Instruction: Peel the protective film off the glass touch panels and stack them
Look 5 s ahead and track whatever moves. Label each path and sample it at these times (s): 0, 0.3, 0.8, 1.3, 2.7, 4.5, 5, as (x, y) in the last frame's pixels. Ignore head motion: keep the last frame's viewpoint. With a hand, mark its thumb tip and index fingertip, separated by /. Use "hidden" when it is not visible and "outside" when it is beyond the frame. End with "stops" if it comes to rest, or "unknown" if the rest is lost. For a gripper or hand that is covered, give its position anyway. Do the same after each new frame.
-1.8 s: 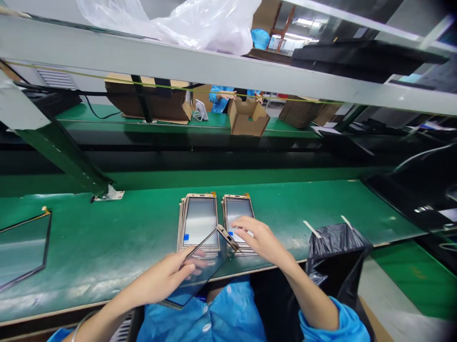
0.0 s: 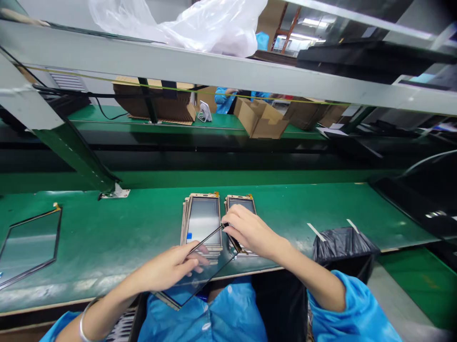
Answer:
glass touch panel: (198, 267) (199, 270) (198, 242) (188, 209) (188, 227) (95, 250) (107, 242)
left hand: (200, 260)/(210, 252) (199, 262)/(214, 249) (197, 230)/(201, 224) (179, 206)/(183, 195) (182, 229)/(183, 215) (87, 245)/(77, 240) (178, 234)/(176, 221)
right hand: (225, 228)/(224, 229) (225, 229)/(226, 233) (255, 266)/(255, 276) (319, 307)/(327, 318) (265, 211)/(268, 213) (245, 234)/(244, 233) (216, 219)/(216, 215)

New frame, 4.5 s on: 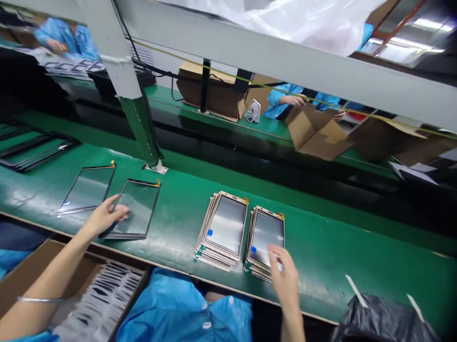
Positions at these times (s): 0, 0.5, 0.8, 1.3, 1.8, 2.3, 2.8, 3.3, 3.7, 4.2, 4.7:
glass touch panel: (133, 209) (142, 206) stops
glass touch panel: (228, 223) (228, 223) (228, 222) (225, 218) (229, 250) (218, 259) (215, 272) (201, 252) (215, 271) (209, 224) (219, 202)
peeled film strip: hidden hidden hidden hidden hidden hidden hidden (327, 244) (310, 265) (286, 294) hidden
left hand: (129, 203)/(122, 195) (203, 225)/(205, 212) (223, 232)/(224, 217) (217, 223)/(211, 202) (220, 246)/(230, 239) (214, 256)/(221, 248) (207, 266)/(218, 261) (200, 244)/(209, 239) (212, 267)/(220, 260) (203, 221)/(210, 212) (211, 207)/(209, 190)
right hand: (273, 254)/(269, 252) (243, 225)/(243, 220) (247, 224)/(244, 221) (238, 225)/(237, 223) (281, 216)/(265, 232) (263, 233)/(256, 232) (255, 235)/(251, 240) (338, 241)/(340, 247) (253, 239)/(250, 239) (312, 320)/(309, 331) unknown

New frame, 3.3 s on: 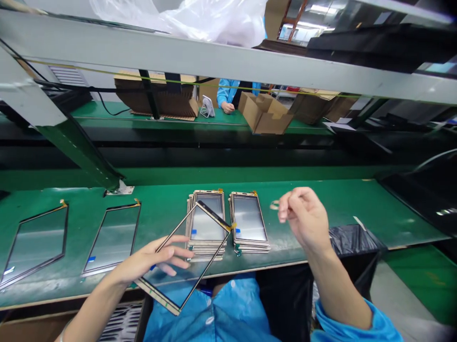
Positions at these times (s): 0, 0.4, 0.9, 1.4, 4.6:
glass touch panel: (184, 256) (199, 269) (183, 228) (190, 203) (20, 256)
peeled film strip: (276, 205) (269, 228) (259, 259) hidden hidden
left hand: (178, 250)/(189, 242) (193, 266)/(203, 256) (175, 227)/(183, 216) (181, 212)/(177, 196) (33, 240)/(27, 234)
right hand: (281, 200)/(284, 204) (224, 226)/(222, 226) (279, 270)/(280, 280) unknown

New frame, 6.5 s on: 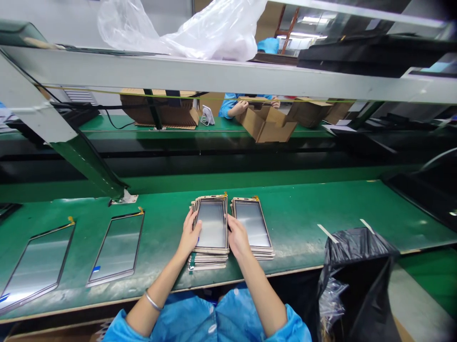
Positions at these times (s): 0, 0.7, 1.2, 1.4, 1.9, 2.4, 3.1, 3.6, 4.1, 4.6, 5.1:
glass touch panel: (211, 223) (206, 254) (201, 262) (196, 271) (196, 281) (191, 272) (199, 215) (195, 223) (211, 249) (187, 225) (179, 228)
left hand: (201, 220)/(199, 211) (197, 249)/(208, 242) (197, 257)/(207, 252) (197, 267)/(206, 264) (198, 276)/(208, 275) (188, 257)/(199, 257) (191, 221)/(195, 208) (191, 233)/(195, 216) (187, 235)/(203, 226) (176, 232)/(174, 214) (173, 240)/(168, 219)
right hand: (228, 219)/(223, 215) (238, 211)/(229, 229) (235, 224)/(237, 237) (231, 226)/(228, 229) (221, 232)/(221, 239) (259, 247)/(260, 255) (329, 293)/(326, 295) (237, 247)/(236, 252) (207, 209)/(212, 216) (239, 238)/(237, 239) (228, 252)/(227, 256)

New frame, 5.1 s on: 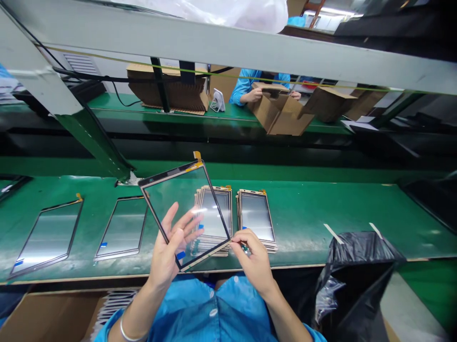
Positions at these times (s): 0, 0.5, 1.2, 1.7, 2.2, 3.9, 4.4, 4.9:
glass touch panel: (186, 215) (176, 207) (174, 222) (178, 223) (168, 236) hidden (14, 246) (55, 227)
left hand: (180, 226)/(176, 205) (181, 223)/(169, 204) (185, 249)/(166, 232) (194, 249)/(170, 238) (183, 257)/(158, 248) unknown
right hand: (233, 243)/(233, 246) (236, 266)/(235, 275) (244, 231)/(243, 238) (248, 232)/(245, 231) (247, 239)/(245, 242) unknown

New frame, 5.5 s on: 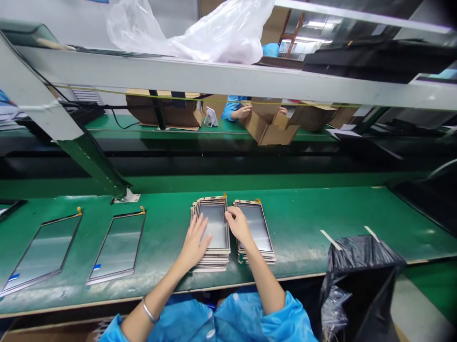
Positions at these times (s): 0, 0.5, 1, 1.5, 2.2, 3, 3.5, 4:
glass touch panel: (212, 225) (209, 245) (208, 262) (201, 275) (195, 282) (194, 275) (192, 244) (184, 213)
peeled film strip: hidden hidden hidden hidden hidden (220, 209) (242, 252) hidden
left hand: (209, 234)/(209, 220) (200, 239)/(207, 233) (203, 257)/(211, 252) (198, 272)/(208, 268) (196, 274)/(205, 274) (196, 269)/(203, 268) (190, 237)/(197, 233) (180, 219)/(180, 204)
right hand: (225, 212)/(224, 213) (234, 230)/(232, 236) (238, 223)/(237, 234) (228, 233)/(221, 233) (232, 243)/(228, 247) (222, 233)/(220, 236) (265, 269)/(267, 281) (329, 309)/(333, 323)

